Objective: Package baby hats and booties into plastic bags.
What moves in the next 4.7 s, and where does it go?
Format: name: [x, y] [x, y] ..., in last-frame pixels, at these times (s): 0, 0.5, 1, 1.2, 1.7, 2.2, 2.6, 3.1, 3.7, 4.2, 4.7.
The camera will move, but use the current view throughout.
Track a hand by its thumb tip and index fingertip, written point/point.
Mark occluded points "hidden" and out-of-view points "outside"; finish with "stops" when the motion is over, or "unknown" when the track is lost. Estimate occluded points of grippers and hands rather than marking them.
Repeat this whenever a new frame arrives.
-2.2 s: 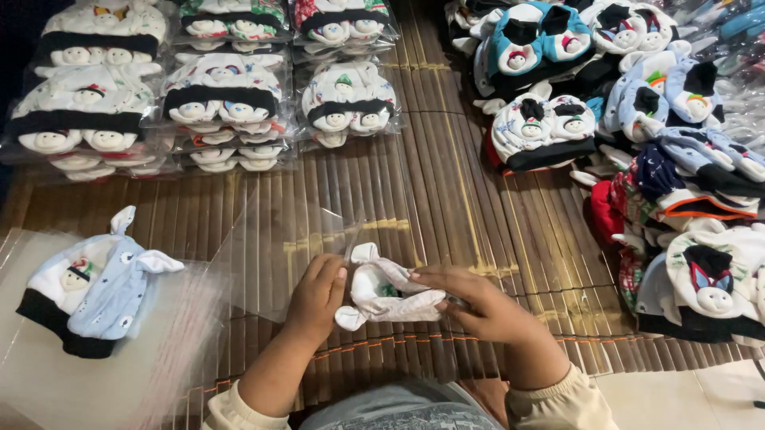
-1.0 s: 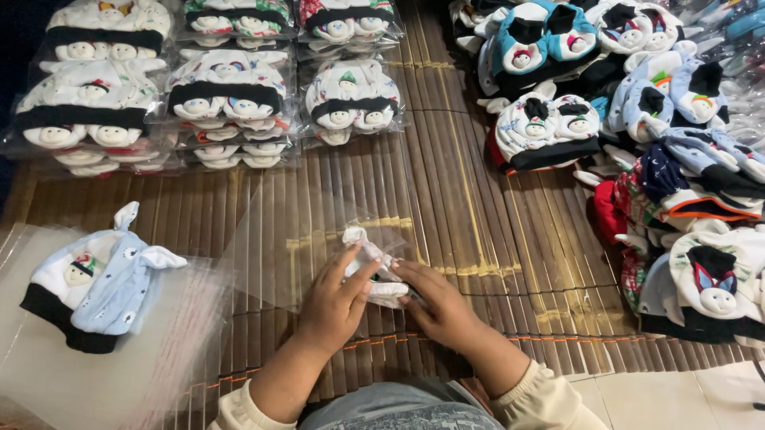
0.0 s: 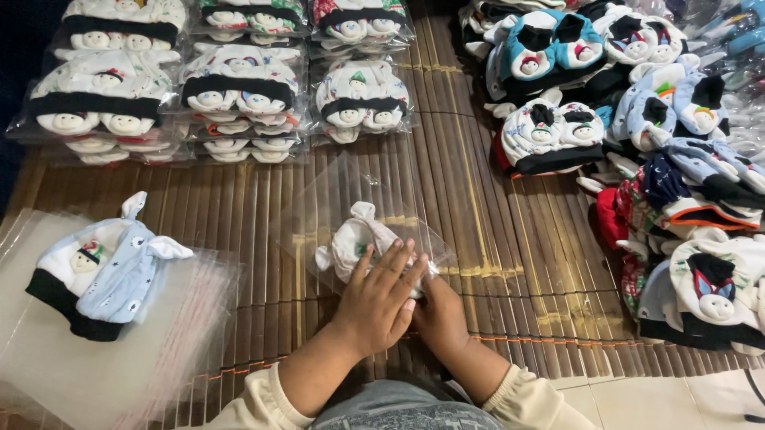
pink-striped hat and booties set with gray brim: [365, 245] [360, 217] [364, 226] [365, 227] [365, 226] [363, 227] [361, 228] [363, 228] [379, 218] stops
clear plastic bag: [359, 227] [375, 228] [375, 233] [376, 233] [376, 233] [374, 236] [375, 243] [377, 247] [382, 242] [381, 248] [379, 248]
left hand: [412, 298]/[422, 255] [436, 310]/[448, 263] [432, 306]/[444, 261] [431, 309]/[444, 265] [435, 314]/[456, 275] [432, 316]/[454, 281] [386, 293]/[387, 255] [326, 269]/[307, 248] [324, 237]/[317, 207] [373, 216]/[367, 179] [374, 221]/[365, 182]
right hand: [414, 303]/[417, 270] [406, 291]/[408, 256] [399, 292]/[399, 253] [396, 288]/[395, 248] [356, 285]/[351, 246] [353, 287]/[347, 253] [419, 333]/[393, 286] [459, 228]/[462, 234] [437, 257]/[443, 259] [381, 212]/[384, 182] [378, 217]/[384, 183]

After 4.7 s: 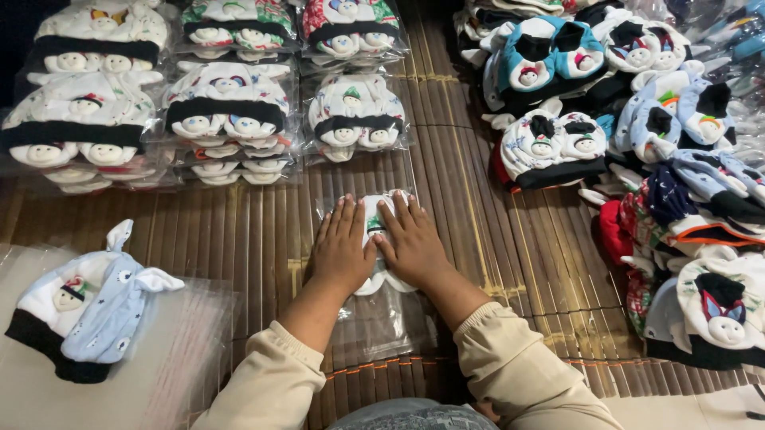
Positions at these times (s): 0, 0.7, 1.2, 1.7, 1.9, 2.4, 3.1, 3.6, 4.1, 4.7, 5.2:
left hand: [372, 241]/[361, 202] [358, 235]/[352, 205] [324, 295]/[317, 297] [330, 304]/[325, 301] [332, 304]/[327, 300] [336, 305]/[332, 302] [330, 294]/[331, 291] stops
right hand: [375, 239]/[381, 203] [411, 231]/[418, 204] [444, 284]/[444, 281] [440, 289]/[439, 288] [440, 290]/[440, 288] [439, 291]/[438, 291] [446, 286]/[444, 282] [446, 285]/[442, 284] [449, 287]/[443, 285] [446, 285]/[441, 283] [440, 287]/[439, 287]

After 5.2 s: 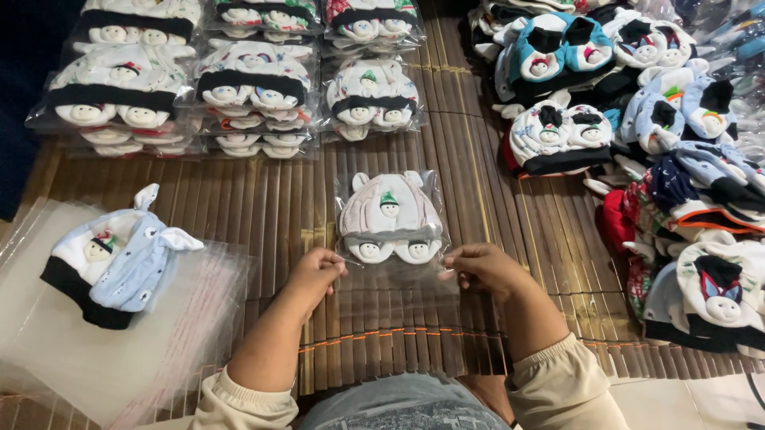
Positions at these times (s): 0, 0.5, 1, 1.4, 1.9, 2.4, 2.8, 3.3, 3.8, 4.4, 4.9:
clear plastic bag: [392, 238] [395, 243] [391, 230] [392, 215] [391, 213] [390, 216] [384, 218] stops
left hand: [342, 265]/[341, 262] [343, 268]/[342, 268] [334, 255]/[338, 253] [336, 245]/[339, 242] [342, 259]/[341, 257] [340, 276]/[340, 267] [341, 265]/[337, 265] [326, 254]/[322, 256] [324, 258]/[320, 261] [327, 228]/[319, 228] [325, 225]/[319, 226]
right hand: [446, 262]/[445, 262] [446, 267]/[443, 266] [448, 255]/[445, 254] [456, 248]/[454, 246] [446, 257]/[444, 247] [444, 269]/[444, 248] [446, 250]/[450, 251] [441, 257]/[444, 255] [441, 261]/[448, 263] [435, 223]/[444, 229] [437, 224]/[448, 226]

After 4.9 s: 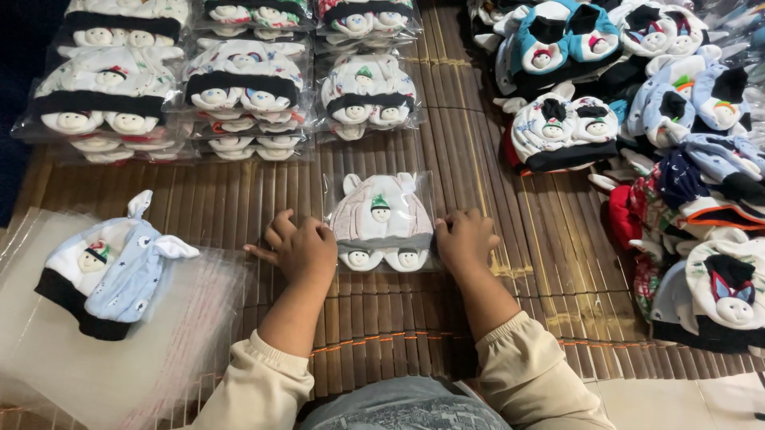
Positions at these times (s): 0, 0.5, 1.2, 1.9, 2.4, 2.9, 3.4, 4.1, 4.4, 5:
left hand: [323, 227]/[317, 228] [374, 206]/[366, 172] [374, 209]/[368, 176] [374, 206]/[366, 174] [372, 206]/[365, 176] [371, 205]/[349, 168] [366, 204]/[348, 174] [366, 220]/[346, 189] [366, 221]/[346, 191] [319, 212]/[333, 212]
right hand: [437, 223]/[448, 224] [381, 203]/[386, 174] [381, 207]/[382, 177] [381, 205]/[381, 175] [380, 205]/[381, 178] [383, 200]/[390, 174] [378, 205]/[391, 175] [368, 240]/[370, 200] [368, 240]/[370, 201] [378, 281]/[358, 234]

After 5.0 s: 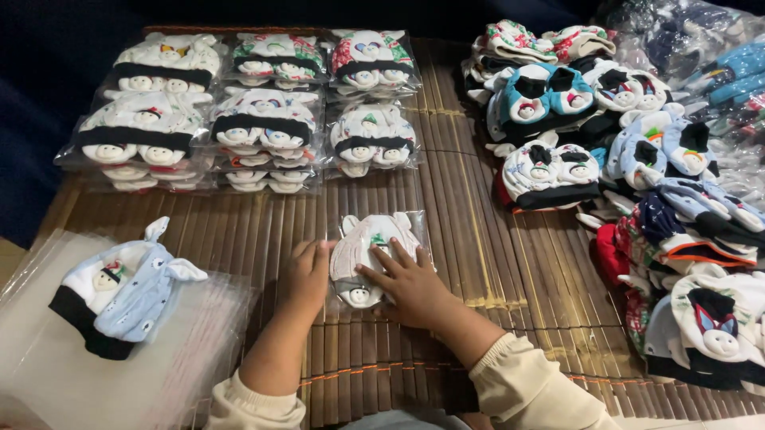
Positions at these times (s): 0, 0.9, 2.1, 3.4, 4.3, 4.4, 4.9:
pink-striped hat and booties set with gray brim: [374, 256] [379, 273] [387, 157] [368, 126] stops
clear plastic bag: [378, 258] [382, 275] [388, 158] [370, 129] stops
white patterned hat with black brim: [551, 180] [551, 180] [551, 180] [551, 180] [544, 171] [539, 168] [533, 148]
white patterned bootie: [539, 165] [539, 165] [539, 165] [539, 165] [536, 157] [536, 155] [523, 139]
white patterned bootie: [577, 165] [577, 165] [577, 165] [577, 165] [579, 155] [578, 154] [567, 140]
left hand: [324, 244]/[337, 244] [350, 272]/[349, 270] [339, 247]/[332, 221] [345, 257]/[341, 227] stops
right hand: [379, 313]/[361, 266] [385, 333]/[367, 292] [429, 171]/[434, 158] [496, 164]/[499, 138] [553, 185]/[549, 168] [550, 179]/[547, 164] [549, 154]/[553, 147]

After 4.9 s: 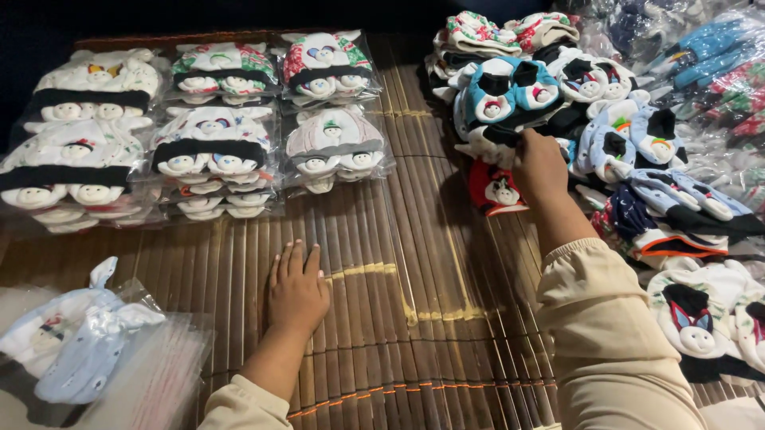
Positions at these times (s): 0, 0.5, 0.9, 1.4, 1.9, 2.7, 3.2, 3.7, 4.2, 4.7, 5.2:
white patterned hat with black brim: [502, 147] [370, 230] [370, 285] [377, 294] [372, 294] stops
white patterned bootie: [493, 139] [367, 217] [351, 274] [356, 276] [324, 273] [290, 288] stops
white patterned bootie: [534, 139] [408, 228] [391, 275] [399, 271] [427, 269] [440, 272] stops
left hand: [319, 274]/[316, 247] [324, 272]/[311, 236] [353, 309]/[353, 267] [369, 315]/[368, 276] [321, 286]/[321, 274] [340, 298]/[335, 270] [364, 302]/[355, 269] [361, 313]/[355, 271] [364, 314]/[362, 257] [371, 318]/[360, 255] [373, 315]/[356, 271]
right hand: [518, 152]/[522, 144] [373, 241]/[370, 226] [370, 333]/[361, 306] [398, 309]/[388, 279] [434, 277]/[430, 269] [407, 315]/[387, 293] [395, 308]/[392, 291] [359, 306]/[364, 244] [367, 310]/[368, 255] [368, 315]/[370, 255] [373, 337]/[369, 278]

